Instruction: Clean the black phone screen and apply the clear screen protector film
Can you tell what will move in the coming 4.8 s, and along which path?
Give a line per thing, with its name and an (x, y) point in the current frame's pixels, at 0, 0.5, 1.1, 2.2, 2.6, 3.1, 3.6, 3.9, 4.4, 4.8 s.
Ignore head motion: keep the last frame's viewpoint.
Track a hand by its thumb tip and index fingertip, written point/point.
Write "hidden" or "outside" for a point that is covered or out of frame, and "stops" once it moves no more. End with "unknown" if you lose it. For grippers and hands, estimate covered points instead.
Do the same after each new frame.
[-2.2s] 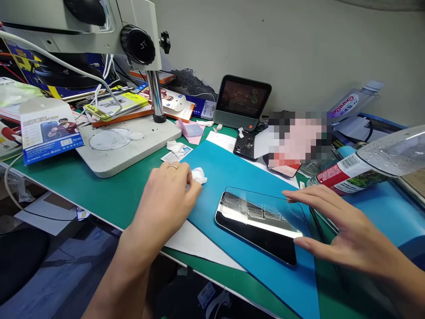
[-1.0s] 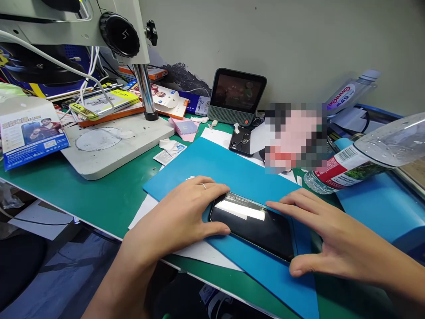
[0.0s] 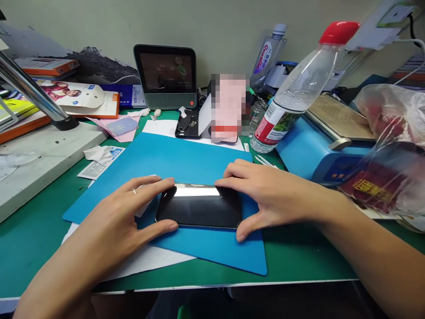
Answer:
clear screen protector film: (200, 205) (201, 205) (201, 204) (196, 202) (194, 201) (202, 202) (200, 198) (201, 201) (178, 218) (182, 217)
left hand: (176, 219)/(174, 180) (177, 218)/(175, 180) (178, 218)/(175, 181) (173, 218)/(175, 179) (174, 218)/(174, 181) (177, 217)/(175, 182) (177, 217)/(179, 179) (181, 222)/(180, 184) (166, 220)/(171, 178) (164, 221)/(171, 184)
right hand: (235, 240)/(215, 189) (234, 239)/(218, 191) (234, 237)/(217, 191) (232, 234)/(213, 185) (230, 224)/(212, 183) (231, 229)/(211, 182) (255, 206)/(210, 173) (237, 176)/(218, 180) (159, 206)/(178, 220) (160, 199)/(178, 212)

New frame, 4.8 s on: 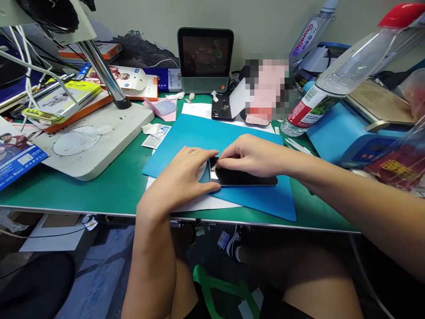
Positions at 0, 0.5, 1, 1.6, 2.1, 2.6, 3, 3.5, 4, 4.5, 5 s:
clear screen protector film: (243, 175) (245, 172) (272, 170) stops
white cleaning wipe: (202, 171) (202, 171) (197, 166) (238, 165) (282, 169) (235, 171) (268, 166) (256, 164) (239, 168) (246, 174) (248, 173)
left hand: (219, 182)/(222, 156) (225, 179)/(218, 152) (199, 159)/(192, 164) (254, 181)/(242, 162) (332, 214)/(287, 172) (258, 189)/(232, 168) (298, 190)/(264, 163) (272, 178)/(253, 161) (246, 171)/(236, 173) (249, 177)/(245, 169) (251, 172)/(247, 184)
right hand: (219, 165)/(229, 177) (268, 164)/(268, 175) (256, 140)/(252, 147) (260, 132)/(253, 140) (266, 128)/(258, 138) (256, 140)/(249, 148) (254, 140)/(248, 148) (261, 134)/(255, 140) (258, 135)/(255, 144) (257, 137)/(254, 146) (255, 140)/(252, 148)

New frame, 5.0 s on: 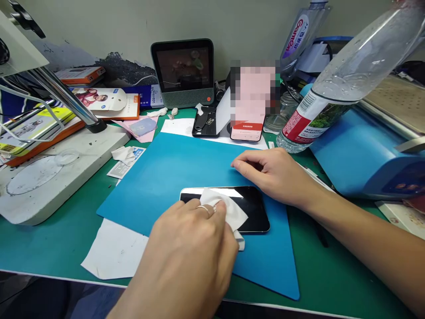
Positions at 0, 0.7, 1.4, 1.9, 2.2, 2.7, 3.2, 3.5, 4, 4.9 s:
white cleaning wipe: (226, 210) (210, 199) (216, 201) (226, 203) (225, 204) (205, 209) (216, 196) (216, 201) (220, 194) (212, 207)
left hand: (222, 215)/(222, 228) (206, 212)/(212, 210) (221, 219)/(223, 205) (226, 223)/(232, 203) (220, 228)/(229, 206) (198, 219)/(210, 214) (216, 211)/(222, 205) (210, 214)/(216, 225) (217, 206)/(224, 200) (203, 218)/(214, 214)
right hand: (235, 162)/(233, 172) (234, 164)/(231, 174) (232, 169)/(232, 179) (232, 169)/(234, 182) (232, 169)/(233, 181) (231, 169)/(231, 179) (230, 169)/(233, 180) (228, 168)/(232, 178) (229, 169)/(232, 178) (228, 170)/(223, 163)

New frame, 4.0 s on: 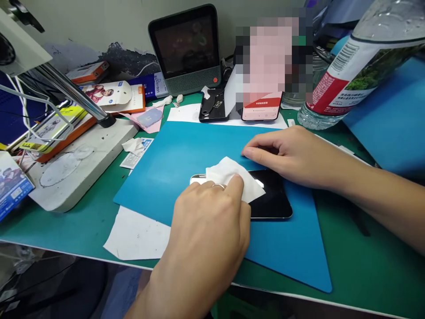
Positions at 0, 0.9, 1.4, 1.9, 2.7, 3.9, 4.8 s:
white cleaning wipe: (233, 180) (225, 193) (212, 195) (228, 191) (258, 205) (226, 180) (221, 180)
left hand: (230, 192)/(238, 187) (215, 204)/(227, 201) (204, 206)/(220, 193) (230, 202)/(232, 196) (258, 220)/(254, 203) (226, 201)/(233, 188) (225, 200)/(229, 198)
right hand: (242, 152)/(245, 163) (241, 154)/(234, 148) (241, 155)/(235, 151) stops

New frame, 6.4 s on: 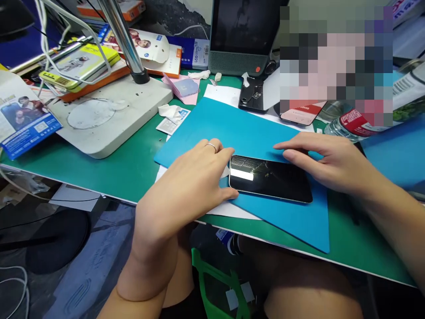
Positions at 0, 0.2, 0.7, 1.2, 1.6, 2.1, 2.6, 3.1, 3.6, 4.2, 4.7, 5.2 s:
clear screen protector film: (269, 178) (269, 178) (247, 176) (247, 176) (250, 175) (251, 175) (247, 173) (244, 174) (243, 174) (266, 177) (260, 180) (263, 176)
left hand: (231, 192)/(229, 168) (230, 186)/(227, 168) (232, 185)/(232, 162) (231, 185)/(232, 165) (231, 187)/(231, 163) (230, 187)/(228, 164) (230, 189)/(226, 168) (233, 191)/(227, 166) (239, 192)/(231, 168) (249, 186)/(234, 162) (257, 190)/(240, 155) (257, 166)/(239, 160)
right hand: (283, 154)/(271, 152) (262, 174)/(248, 158) (249, 168)/(230, 162) (255, 171)/(232, 161) (264, 170)/(231, 161) (261, 173)/(230, 161) (254, 182)/(230, 161) (260, 185)/(229, 160) (268, 189)/(230, 160) (343, 176)/(275, 152) (312, 213)/(287, 156) (320, 171)/(292, 156)

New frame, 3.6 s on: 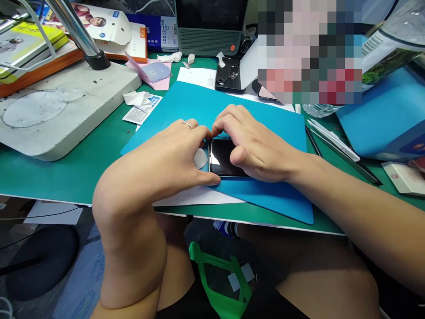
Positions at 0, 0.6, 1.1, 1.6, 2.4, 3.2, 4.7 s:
clear screen protector film: (226, 157) (251, 157) (249, 160) (250, 155) (246, 129) stops
white cleaning wipe: (200, 159) (200, 159) (200, 159) (200, 159) (198, 155) (267, 156) (263, 141)
left hand: (220, 175)/(211, 151) (229, 165)/(213, 144) (238, 169)/(220, 136) (235, 143)/(219, 142) (204, 154)/(199, 151) (298, 215)/(277, 168) (298, 183)/(266, 143)
right hand: (240, 160)/(208, 142) (318, 122)/(251, 122) (294, 185)/(267, 131) (299, 139)/(272, 129) (279, 114)/(268, 105) (284, 114)/(270, 101) (356, 97)/(277, 102)

